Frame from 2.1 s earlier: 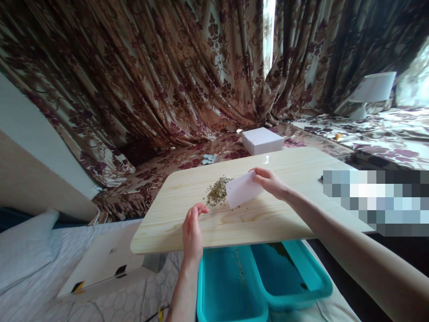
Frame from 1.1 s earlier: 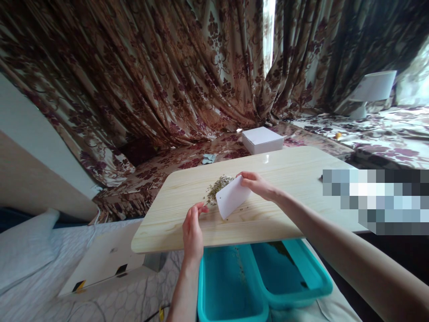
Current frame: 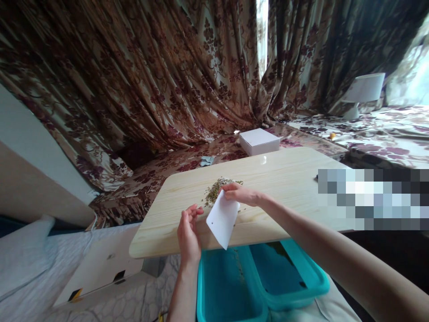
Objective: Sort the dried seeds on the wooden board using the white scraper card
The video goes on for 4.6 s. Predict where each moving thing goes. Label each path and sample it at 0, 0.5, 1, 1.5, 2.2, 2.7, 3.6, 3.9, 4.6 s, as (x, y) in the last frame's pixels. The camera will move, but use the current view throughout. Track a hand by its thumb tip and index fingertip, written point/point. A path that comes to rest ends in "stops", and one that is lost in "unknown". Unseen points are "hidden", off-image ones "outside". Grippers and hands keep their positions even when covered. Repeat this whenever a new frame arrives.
white scraper card: (223, 219) (237, 223) (246, 234) (264, 200) (270, 191) (250, 193) (239, 229) (243, 205) (244, 201)
right hand: (226, 198)/(222, 198) (237, 201)/(233, 202) (247, 208)/(242, 208) (271, 191)/(272, 191) (281, 184)/(281, 183) (259, 184)/(258, 181) (245, 214)/(244, 211) (251, 193)/(250, 190) (251, 194)/(252, 189)

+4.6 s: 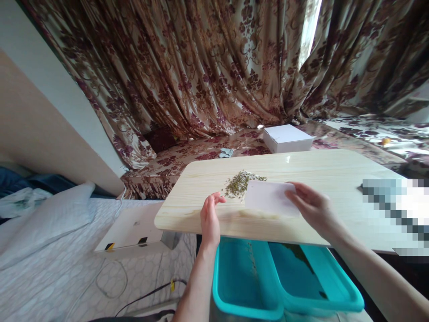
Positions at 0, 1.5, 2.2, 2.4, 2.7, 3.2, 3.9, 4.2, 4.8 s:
white scraper card: (271, 198) (257, 189) (266, 183) (263, 185) (265, 186) (264, 185) (261, 185) (268, 184) (272, 180)
left hand: (210, 196)/(219, 194) (213, 195)/(218, 193) (219, 203)/(217, 201) stops
right hand: (282, 191)/(281, 186) (272, 183)/(266, 180) (282, 179)/(276, 176) (278, 179)/(272, 177) (280, 180)/(274, 178) (279, 180)/(272, 178) (275, 178)/(269, 178) (283, 176)/(278, 175) (287, 173)/(282, 172)

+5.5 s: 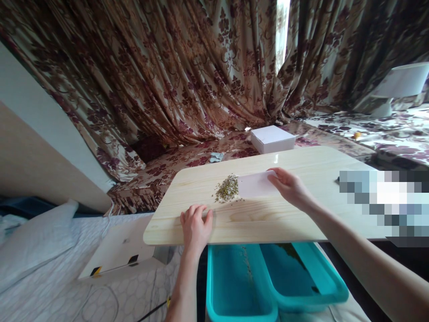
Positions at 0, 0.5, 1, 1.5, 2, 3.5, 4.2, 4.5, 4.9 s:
white scraper card: (258, 185) (260, 186) (259, 187) (256, 185) (251, 185) (246, 187) (242, 190) (247, 186) (239, 187)
pile of dried seeds: (228, 188) (228, 188) (227, 188) (227, 188) (225, 189) (223, 190) (222, 190) (223, 189) (220, 191)
right hand: (267, 175)/(265, 174) (266, 175)/(265, 175) (267, 175)/(265, 174) (264, 174)/(262, 175) (259, 174)/(259, 176) (256, 177)/(254, 177) (251, 178)/(249, 178) (255, 176)/(253, 176) (251, 178)/(246, 175)

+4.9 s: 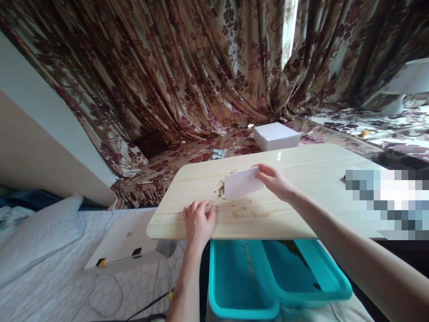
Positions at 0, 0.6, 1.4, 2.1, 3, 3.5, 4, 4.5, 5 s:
white scraper card: (243, 183) (228, 190) (231, 193) (226, 201) (284, 229) (276, 168) (274, 174) (305, 185) (347, 232)
pile of dried seeds: (223, 187) (226, 184) (229, 180) (235, 182) (237, 183) stops
left hand: (212, 206)/(211, 204) (204, 203)/(208, 201) (205, 204)/(209, 201) (204, 203)/(209, 201) (215, 202)/(216, 202) stops
right hand: (255, 175)/(251, 171) (240, 181)/(233, 178) (242, 182)/(235, 180) (234, 187)/(231, 186) (295, 204)/(286, 200) (283, 161)/(284, 160) (285, 167)/(285, 166) (320, 181)/(320, 178) (375, 234)/(370, 222)

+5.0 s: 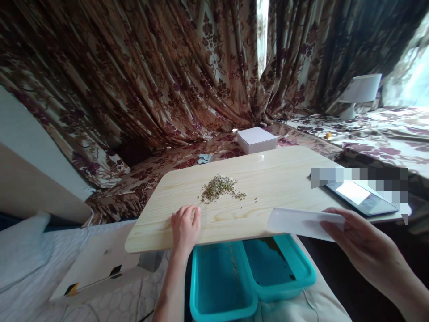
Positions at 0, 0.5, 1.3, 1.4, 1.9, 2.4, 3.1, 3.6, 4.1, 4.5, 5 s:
white scraper card: (305, 224) (274, 190) (274, 192) (268, 187) (263, 188) (264, 187) (260, 190) (265, 192) (261, 191) (247, 193) (264, 218)
right hand: (323, 222)/(321, 213) (282, 184)/(284, 181) (286, 188)/(288, 183) (277, 182)/(279, 179) (271, 182)/(272, 179) (271, 183)/(272, 179) (269, 184)/(269, 182) (272, 186)/(273, 183) (270, 186)/(270, 182) (255, 185)/(255, 182) (272, 203)/(269, 201)

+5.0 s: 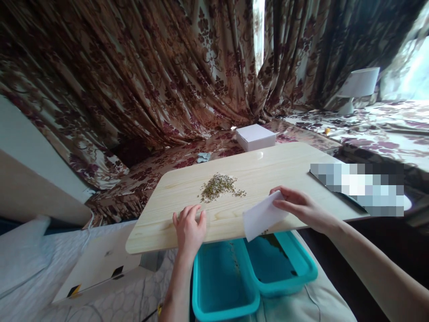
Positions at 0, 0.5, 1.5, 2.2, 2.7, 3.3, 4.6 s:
white scraper card: (264, 216) (266, 181) (264, 183) (261, 184) (260, 183) (257, 188) (251, 186)
right hand: (272, 200)/(269, 198) (274, 174)/(275, 173) (272, 176)/(272, 176) (269, 177)/(268, 176) (268, 176)/(268, 175) (266, 178)/(265, 177) (257, 176)/(258, 176)

